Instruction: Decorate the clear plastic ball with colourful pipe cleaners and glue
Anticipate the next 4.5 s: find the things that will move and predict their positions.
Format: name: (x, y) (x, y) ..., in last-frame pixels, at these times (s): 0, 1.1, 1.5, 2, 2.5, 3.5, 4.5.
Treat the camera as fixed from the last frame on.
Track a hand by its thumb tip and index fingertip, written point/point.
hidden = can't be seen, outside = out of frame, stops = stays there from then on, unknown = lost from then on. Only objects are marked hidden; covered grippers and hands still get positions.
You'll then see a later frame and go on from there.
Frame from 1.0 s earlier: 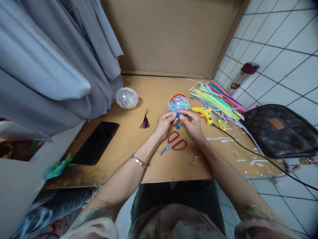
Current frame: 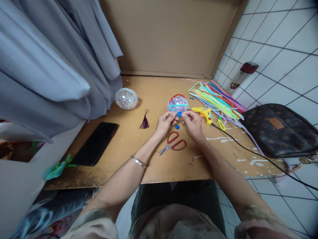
small blue pipe cleaner coil: (179, 115) (179, 115) (179, 114) (166, 119) (172, 121) (173, 125) hidden
small blue pipe cleaner coil: (177, 127) (177, 127) (177, 127) (177, 126) (177, 121) (179, 118) (195, 104)
left hand: (178, 112)/(176, 117) (180, 115)/(177, 120) (180, 114)/(177, 119) (166, 115)/(167, 112) (166, 115)/(175, 113) (178, 117)/(178, 118) (176, 112)/(169, 104)
right hand: (181, 113)/(182, 117) (178, 117)/(177, 120) (178, 117)/(179, 121) (178, 127)/(176, 127) (178, 120)/(175, 119) (180, 117)/(179, 119) (195, 103)/(195, 106)

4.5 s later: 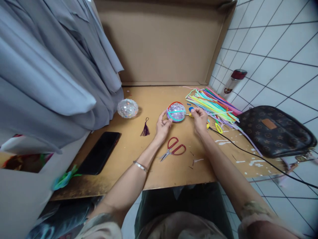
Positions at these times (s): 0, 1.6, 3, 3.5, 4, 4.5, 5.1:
clear plastic ball with rainbow pipe cleaners: (176, 112) (172, 116) stops
small blue pipe cleaner coil: (191, 110) (177, 115) stops
left hand: (174, 118)/(167, 111) (169, 118)/(164, 115) (164, 113)/(165, 115) (173, 119)/(163, 110) stops
right hand: (191, 109)/(191, 111) (177, 116)/(179, 116) stops

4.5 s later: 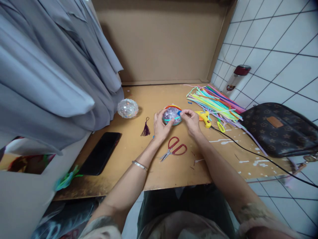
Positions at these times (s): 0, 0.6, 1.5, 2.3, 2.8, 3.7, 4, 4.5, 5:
left hand: (174, 120)/(168, 110) (173, 121)/(168, 111) (172, 121)/(163, 109) (177, 121)/(164, 108) (178, 121)/(165, 108) (163, 117)/(163, 110) (162, 119)/(161, 113) (159, 122)/(159, 122) (156, 139)/(156, 138)
right hand: (180, 113)/(181, 114) (179, 115)/(180, 116) (181, 113)/(183, 114) (177, 116)/(178, 117) (177, 116)/(178, 118) (180, 115)/(181, 115) (179, 116)/(179, 108) (178, 116)/(174, 112) (178, 115)/(176, 111)

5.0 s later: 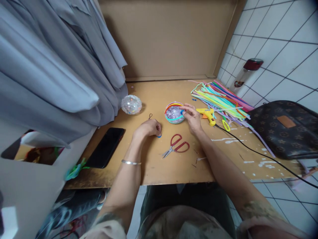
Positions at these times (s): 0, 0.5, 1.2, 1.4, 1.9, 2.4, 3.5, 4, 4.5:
small blue pipe cleaner coil: (160, 135) (172, 110) (172, 113) stops
left hand: (159, 136)/(159, 135) (173, 110)/(168, 112) (172, 113)/(170, 115) stops
right hand: (182, 112)/(180, 108) (184, 111)/(184, 107) (185, 111)/(186, 110) (185, 111)/(187, 110) (185, 111)/(186, 110) (184, 111)/(186, 111) stops

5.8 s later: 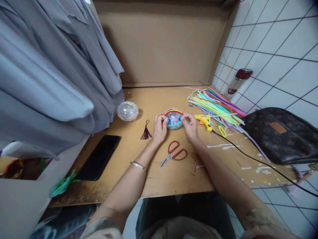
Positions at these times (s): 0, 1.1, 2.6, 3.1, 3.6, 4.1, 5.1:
left hand: (167, 119)/(167, 122) (166, 118)/(166, 120) (167, 117)/(168, 119) (168, 118)/(171, 117) (170, 119)/(171, 117) (172, 120)/(171, 117) (173, 120)/(170, 120)

